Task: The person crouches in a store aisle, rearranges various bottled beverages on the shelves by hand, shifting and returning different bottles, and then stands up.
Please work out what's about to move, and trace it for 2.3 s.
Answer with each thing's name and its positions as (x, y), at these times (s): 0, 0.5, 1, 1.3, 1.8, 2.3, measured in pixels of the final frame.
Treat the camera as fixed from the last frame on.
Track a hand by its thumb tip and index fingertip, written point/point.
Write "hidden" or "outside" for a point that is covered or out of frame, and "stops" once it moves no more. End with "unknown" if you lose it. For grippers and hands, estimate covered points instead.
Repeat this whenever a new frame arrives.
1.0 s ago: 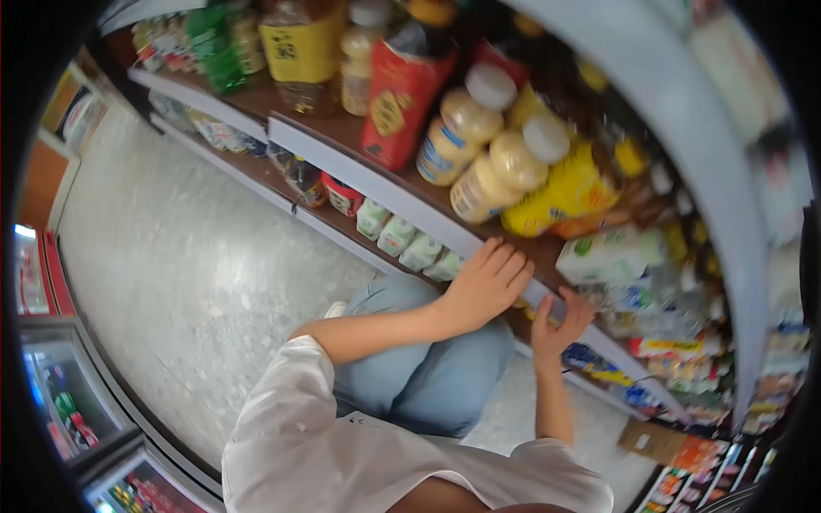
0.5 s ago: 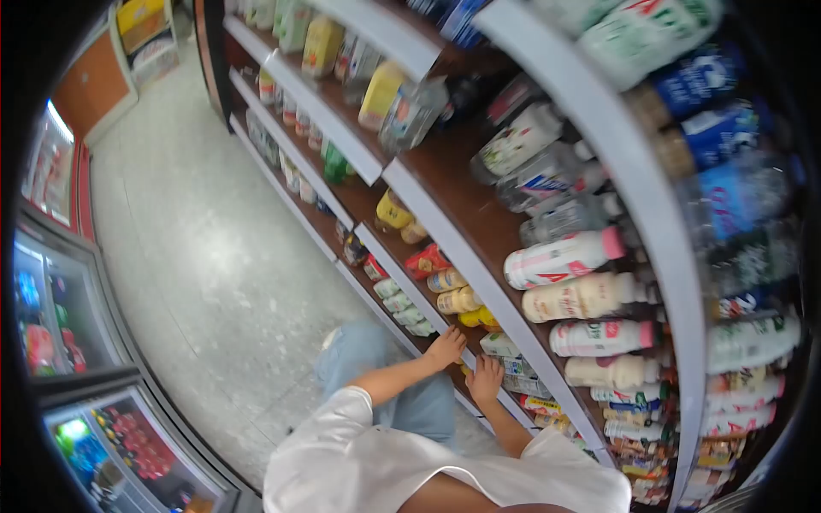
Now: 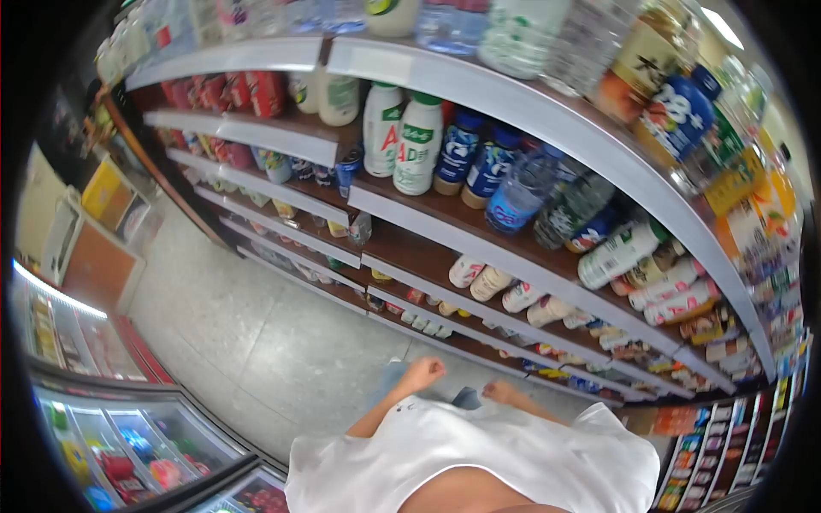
left hand: (443, 377)/(439, 375) (459, 345)/(454, 342) (487, 404)/(485, 393) (481, 411)/(478, 398) (438, 430)/(436, 420) outside
right hand: (480, 396)/(483, 392) outside outside unknown

